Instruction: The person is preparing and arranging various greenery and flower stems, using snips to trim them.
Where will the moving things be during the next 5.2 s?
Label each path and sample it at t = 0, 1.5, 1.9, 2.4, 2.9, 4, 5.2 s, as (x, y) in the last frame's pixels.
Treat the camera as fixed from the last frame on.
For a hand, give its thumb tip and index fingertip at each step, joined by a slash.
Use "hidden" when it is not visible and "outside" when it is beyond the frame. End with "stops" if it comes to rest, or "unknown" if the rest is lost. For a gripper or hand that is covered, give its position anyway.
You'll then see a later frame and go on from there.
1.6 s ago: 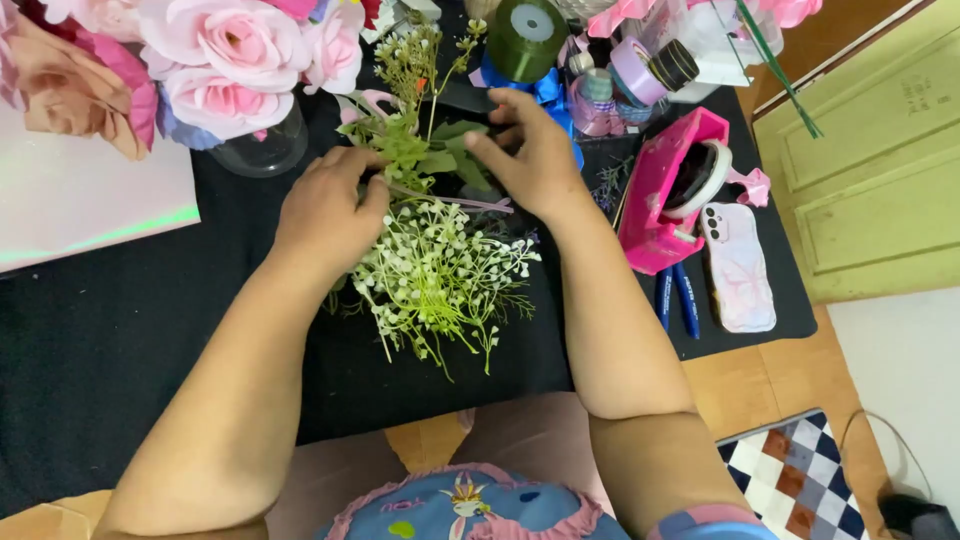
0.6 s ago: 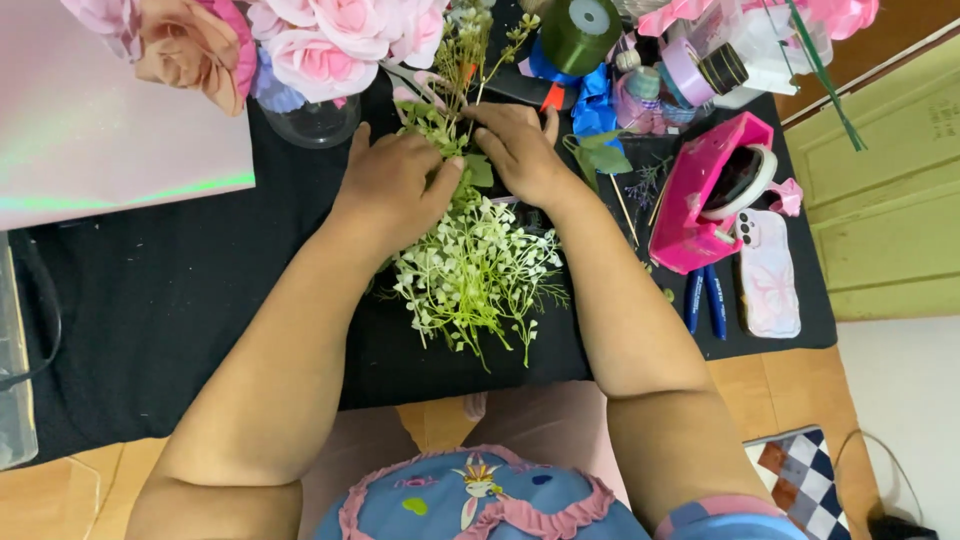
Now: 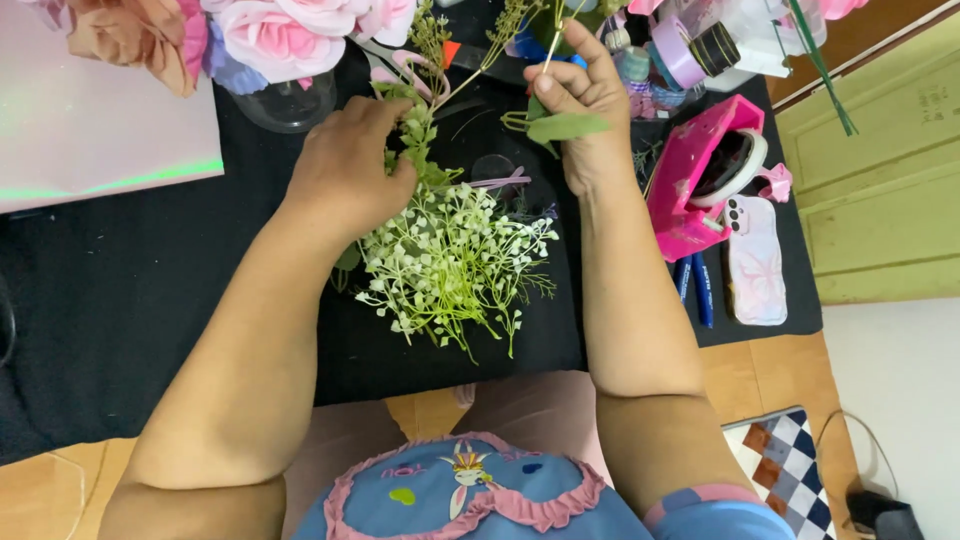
bunch of cream flower stems on skewers: (458, 52) (584, 128) (569, 176) (471, 37) (469, 105) (391, 107) (362, 134)
dark green leaf cluster: (598, 132) (598, 132) (598, 132) (598, 132) (598, 132) hidden (523, 158)
left hand: (409, 160)/(405, 100) (491, 170)/(491, 160) (460, 140)/(473, 136) (466, 144)/(470, 140) (445, 134)/(454, 124) (422, 122)/(420, 107) (344, 99)/(355, 109)
right hand: (538, 78)/(565, 28) (605, 183)/(612, 180) (623, 164)/(642, 144) (473, 145)/(483, 121) (481, 110)/(485, 68) (566, 56)/(602, 17) (556, 147)/(535, 118)

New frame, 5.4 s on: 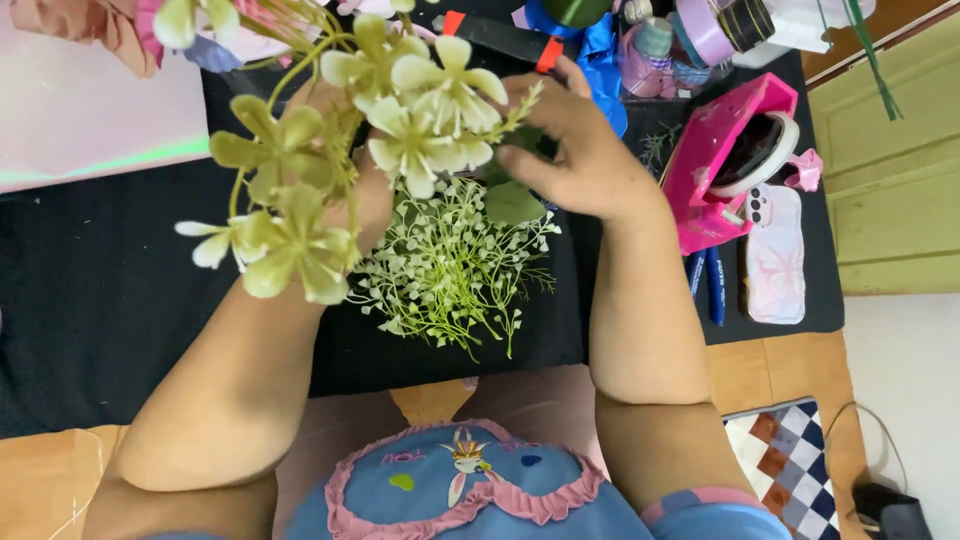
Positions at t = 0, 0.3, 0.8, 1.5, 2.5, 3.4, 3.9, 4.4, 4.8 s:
bunch of cream flower stems on skewers: (338, 135) (349, 142) (365, 139) (376, 146) (113, 269) (167, 269) (250, 301) (258, 315) (234, 314)
pile of baby's breath greenery: (453, 267) (453, 267) (453, 267) (453, 267) (446, 324) (473, 425) (462, 360) (445, 530) (445, 530)
light green leaf stem on skewer: hidden hidden hidden hidden hidden (376, 243) (376, 243) (376, 243) (395, 204)
pink-framed glasses: hidden hidden hidden (588, 88) (585, 182) stops
dark green leaf cluster: (518, 147) (532, 149) (552, 151) (573, 154) (567, 164) stops
left hand: (323, 84)/(335, 96) (325, 86)/(341, 99) (324, 99)/(344, 111) (365, 125)/(369, 102) (350, 187)/(330, 172) (228, 366)/(214, 339) (314, 396)/(308, 355) (334, 399)/(326, 354) (323, 400)/(315, 352)
right hand: (502, 149)/(482, 133) (482, 167)/(450, 140) (481, 174)/(456, 134) (587, 113)/(574, 83) (413, 377)/(446, 285) (535, 310)/(566, 281) (478, 291)/(473, 284) (435, 314)/(454, 294) (464, 273)/(459, 281)

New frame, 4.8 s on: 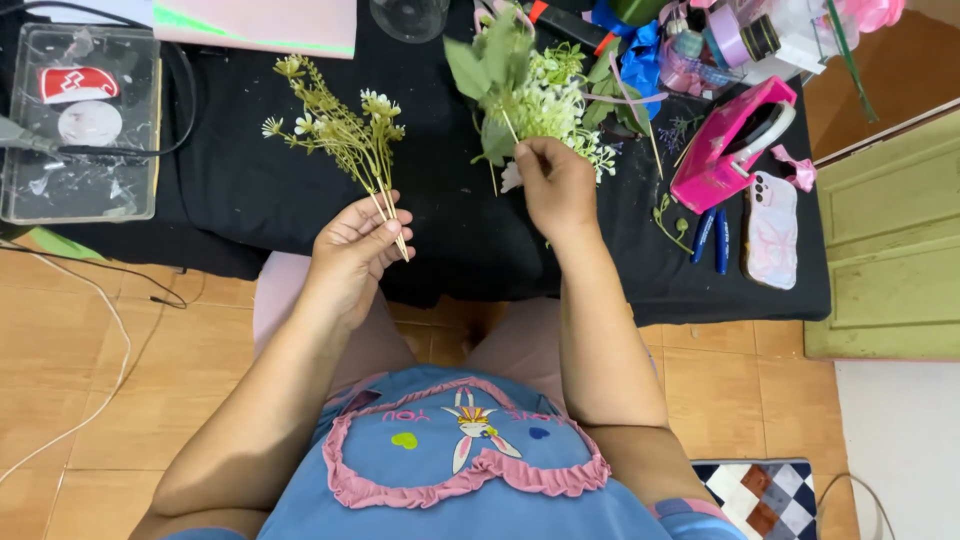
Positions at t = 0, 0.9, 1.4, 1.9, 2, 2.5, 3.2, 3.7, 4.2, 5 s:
bunch of cream flower stems on skewers: (353, 138) (346, 118) (320, 124) (344, 124) (337, 121) (358, 120) (397, 114) (409, 122) (406, 121) (270, 77)
light green leaf stem on skewer: (489, 72) (344, 109) (290, 146) (303, 133) (294, 130) (320, 114) (372, 107) (364, 140) (369, 157) (248, 92)
dark green leaf stem on skewer: hidden (460, 76) (460, 76) (480, 91) (469, 61) (540, 29) (476, 87) (439, 103) (447, 121) (328, 68)
left hand: (399, 225)/(396, 196) (414, 217)/(408, 185) (387, 213)/(386, 194) (386, 217)/(389, 194) (383, 217)/(384, 192) (397, 214)/(399, 188) (438, 214)/(440, 185) (440, 217)/(447, 198) (442, 221)/(446, 203) (346, 174)/(354, 165)
right hand: (521, 153)/(515, 163) (420, 210)/(418, 198) (460, 190)/(453, 178) (499, 173)/(502, 180) (512, 162)/(508, 167) (552, 146)/(542, 146) (476, 210)/(475, 201) (448, 217)/(441, 210) (448, 220)/(442, 216) (495, 198)/(494, 181)

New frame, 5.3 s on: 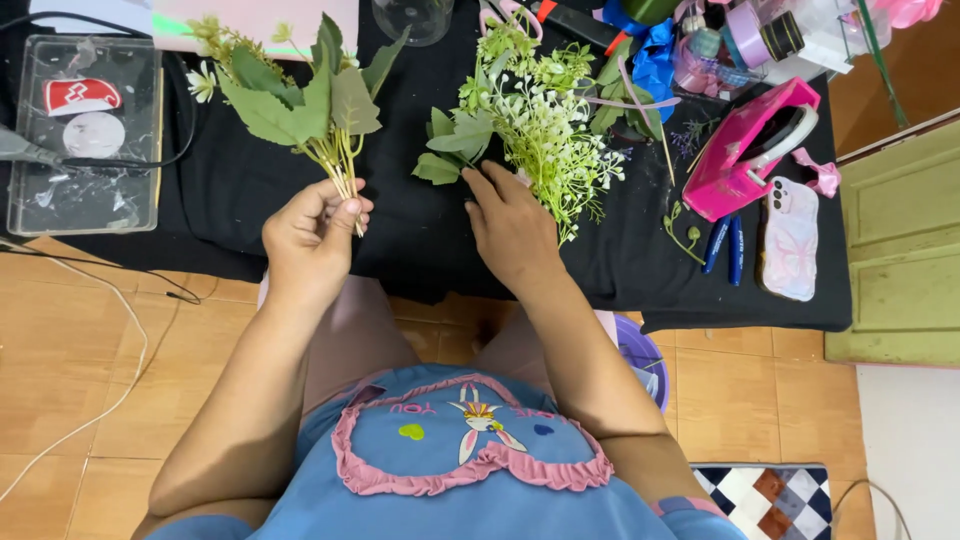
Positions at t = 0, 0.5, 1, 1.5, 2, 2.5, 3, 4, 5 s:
bunch of cream flower stems on skewers: (307, 108) (280, 107) (267, 70) (288, 84) (292, 95) stops
pile of baby's breath greenery: (555, 143) (570, 106) (586, 134) (575, 144) stops
pale pink daisy: (523, 179) (523, 179) (523, 179) (523, 179) (559, 191) (589, 170) (513, 208) (317, 118) (317, 118)
three-leaf green sprig: (442, 153) (442, 153) (442, 153) (442, 153) (442, 153) (442, 153) (442, 153) (440, 145) (501, 193)
light green leaf stem on skewer: (282, 111) (249, 117) (265, 62) (295, 67) stops
dark green leaf stem on skewer: (354, 93) (326, 90) (322, 78) (337, 96) (348, 92) stops
left hand: (354, 198)/(360, 182) (335, 203)/(340, 186) (259, 184)/(260, 185) (281, 175)/(266, 178) (299, 171)/(255, 130) (402, 205)/(400, 184) (477, 247)/(484, 238) (303, 198)/(286, 170) (472, 229)/(473, 219)
right hand: (474, 203)/(469, 173) (541, 159)/(561, 131) (637, 146)/(646, 136) (649, 170)/(673, 144) (587, 208)/(579, 191) (578, 189)/(580, 185) (491, 225)/(499, 221) (465, 177)/(465, 166) (537, 207)/(533, 197)

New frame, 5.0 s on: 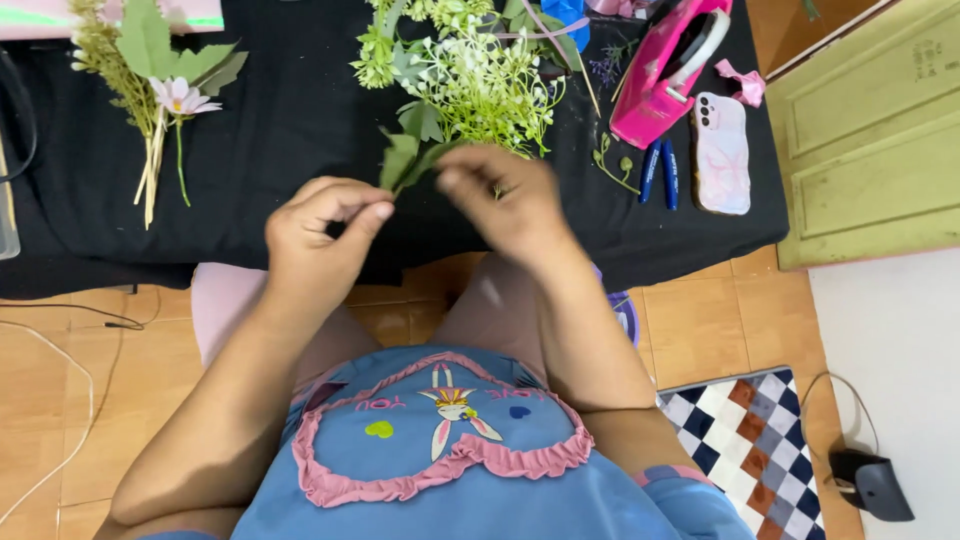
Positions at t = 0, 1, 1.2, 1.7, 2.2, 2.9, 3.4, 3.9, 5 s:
pile of baby's breath greenery: (483, 90) (483, 90) (483, 90) (483, 90) (483, 90) (483, 90) (483, 90) (497, 76) (408, 111)
three-leaf green sprig: (408, 159) (354, 134) (338, 131) (331, 137) (303, 137) (277, 134) (309, 119) (305, 105) (305, 105)
wooden skewer: (588, 84) (599, 57) (584, 68) (440, 175) (416, 215) (414, 207) (466, 165) (417, 99) (440, 156)
left hand: (388, 202)/(387, 192) (354, 195)/(347, 182) (363, 187)/(356, 172) (363, 188)/(367, 183) (343, 183)/(356, 182) (355, 188)/(358, 187) (342, 167)/(330, 164) (339, 165)/(322, 167) (340, 165)/(319, 144)
right hand: (452, 168)/(446, 158) (589, 113)/(597, 81) (563, 152)/(559, 122) (467, 231)/(459, 236) (458, 235)/(436, 216) (458, 225)/(431, 207) (478, 182)/(479, 153) (441, 113)/(437, 89) (441, 182)/(460, 117)

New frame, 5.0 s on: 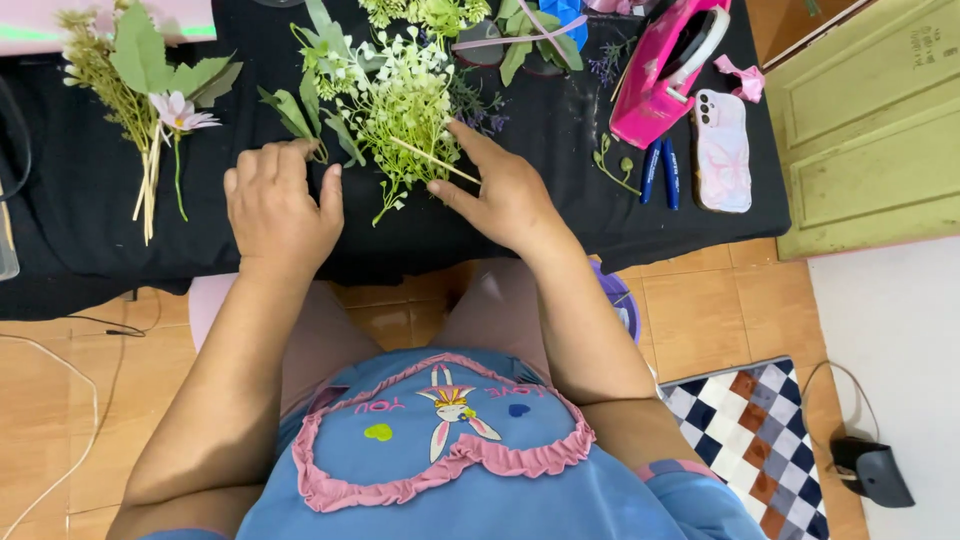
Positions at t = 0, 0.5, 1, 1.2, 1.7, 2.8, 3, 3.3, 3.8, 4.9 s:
pile of baby's breath greenery: (402, 117) (411, 117) (411, 117) (411, 117) (411, 117) (425, 88) (426, 80) stops
three-leaf green sprig: (297, 114) (297, 114) (293, 121) (290, 123) (298, 120) (352, 76) (354, 71) (353, 66) (345, 70) (345, 70)
wooden skewer: (435, 160) (558, 114) (528, 123) (541, 139) stops
left hand: (334, 173)/(312, 152) (331, 169)/(303, 135) (316, 165)/(300, 165) (316, 171)/(295, 174) (329, 166)/(306, 169) (408, 164)/(384, 107) (409, 158)/(388, 104) (411, 150)/(384, 91) (406, 146)/(380, 88) (398, 154)/(378, 101)
right hand: (437, 188)/(454, 122) (550, 148)/(580, 107) (563, 153)/(579, 118) (601, 145)/(608, 122) (610, 161)/(611, 141) (459, 153)/(455, 125) (458, 150)/(454, 126) (462, 150)/(461, 114) (463, 143)/(462, 105) (627, 163)/(625, 155)

